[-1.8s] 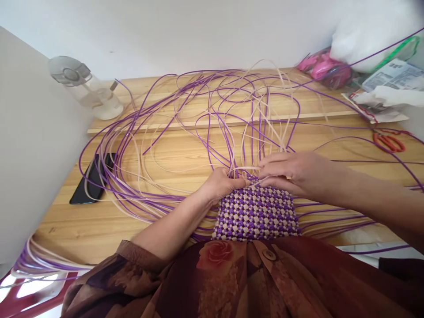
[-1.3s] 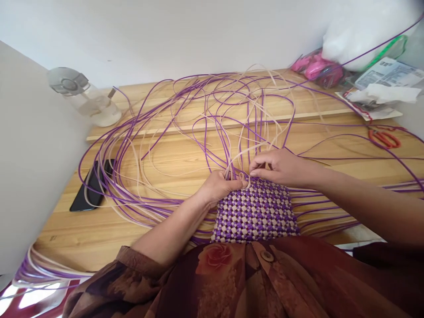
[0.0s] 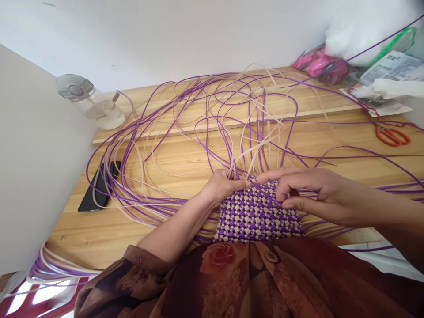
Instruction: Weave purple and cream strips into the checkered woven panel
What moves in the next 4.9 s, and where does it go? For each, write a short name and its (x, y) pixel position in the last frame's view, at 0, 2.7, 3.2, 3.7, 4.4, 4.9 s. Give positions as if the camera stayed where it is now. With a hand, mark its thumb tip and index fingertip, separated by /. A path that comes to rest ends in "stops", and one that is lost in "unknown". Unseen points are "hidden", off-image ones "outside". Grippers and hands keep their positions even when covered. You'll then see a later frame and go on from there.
cream weaving strip: (260, 150) (256, 144) (256, 144) (247, 165) (243, 167) (245, 173)
purple weaving strip: hidden hidden (185, 174) (123, 132) (151, 203) (151, 203)
left hand: (255, 185)/(250, 183) (253, 186)/(249, 180) (253, 186)/(248, 178) (254, 184)/(248, 181) (254, 185)/(249, 178) (250, 177)/(246, 179)

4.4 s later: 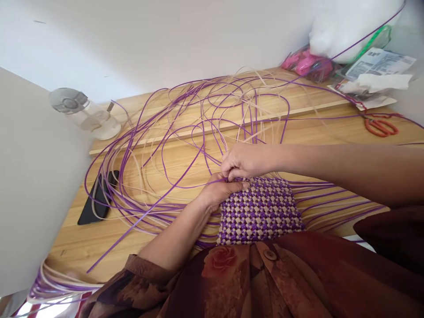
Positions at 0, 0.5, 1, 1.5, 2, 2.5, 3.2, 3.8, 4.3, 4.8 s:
cream weaving strip: (240, 168) (243, 173) (245, 174) (245, 174) (244, 175) (243, 174) (246, 174) (242, 174) (245, 177) (250, 191)
left hand: (252, 185)/(247, 178) (247, 177)/(244, 179) (249, 177)/(247, 175) (248, 174)/(247, 177) (249, 175)/(245, 180) (245, 177)/(244, 180) (247, 179)/(245, 178) (242, 183)/(242, 183) (240, 186)/(243, 183) (240, 187)/(244, 184)
right hand: (232, 177)/(231, 185) (230, 170)/(232, 174) (246, 177)/(249, 177) (250, 173)/(259, 175) (246, 179)/(259, 177) (246, 173)/(250, 174) (250, 175)/(251, 176) (246, 175)/(248, 177) (251, 180)/(246, 179) (254, 196)/(260, 200)

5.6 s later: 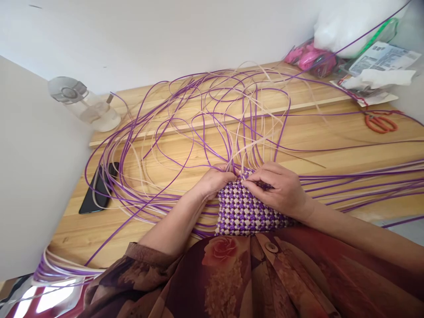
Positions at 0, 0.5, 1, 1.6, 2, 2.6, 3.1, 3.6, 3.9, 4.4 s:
cream weaving strip: (244, 180) (245, 184) (251, 188) (249, 190) (251, 188) (242, 164) (246, 150) (252, 158) (256, 168) (265, 203)
left hand: (239, 180)/(243, 177) (238, 180)/(243, 176) (238, 180)/(243, 177) (250, 177)/(244, 177) (249, 176)/(244, 176) (250, 175)/(245, 176) (250, 177)/(245, 178) (251, 173)/(246, 176) stops
right hand: (246, 186)/(251, 185) (245, 191)/(251, 190) (257, 197)/(260, 199) (253, 195)/(259, 203) (254, 194)/(260, 202) (236, 157)/(243, 161) (248, 146)/(245, 150) (257, 154)/(253, 158) (256, 173)/(254, 179) (251, 168)/(243, 170)

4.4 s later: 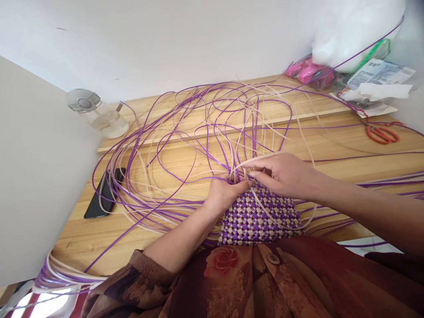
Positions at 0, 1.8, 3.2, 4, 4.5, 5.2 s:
cream weaving strip: (268, 212) hidden (312, 213) (275, 224) (267, 212) (261, 177)

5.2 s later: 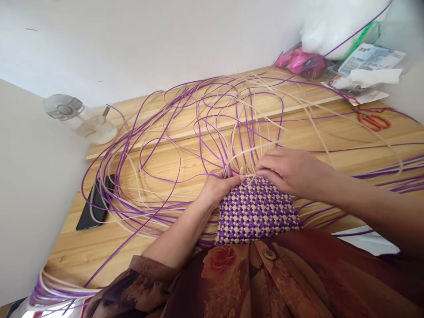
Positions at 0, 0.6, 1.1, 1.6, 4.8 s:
cream weaving strip: (254, 175) (252, 161) (263, 177) (248, 172) hidden
right hand: (261, 170)/(263, 174) (253, 161)/(250, 161) (266, 180)/(268, 184) (246, 171)/(250, 170) unknown

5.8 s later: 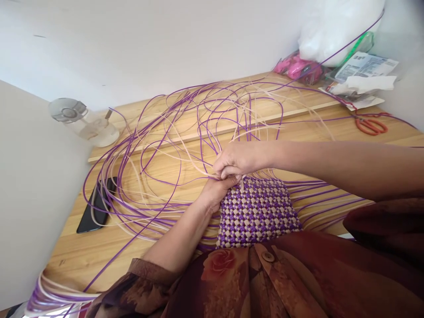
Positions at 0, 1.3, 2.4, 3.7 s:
cream weaving strip: (238, 175) (251, 193) (249, 144) (252, 184)
left hand: (244, 176)/(239, 171) (245, 177)/(241, 182) (247, 179)/(244, 180) (252, 181)/(247, 181)
right hand: (223, 174)/(228, 179) (255, 201)/(259, 204) (243, 124)/(249, 130) (243, 172)/(246, 182)

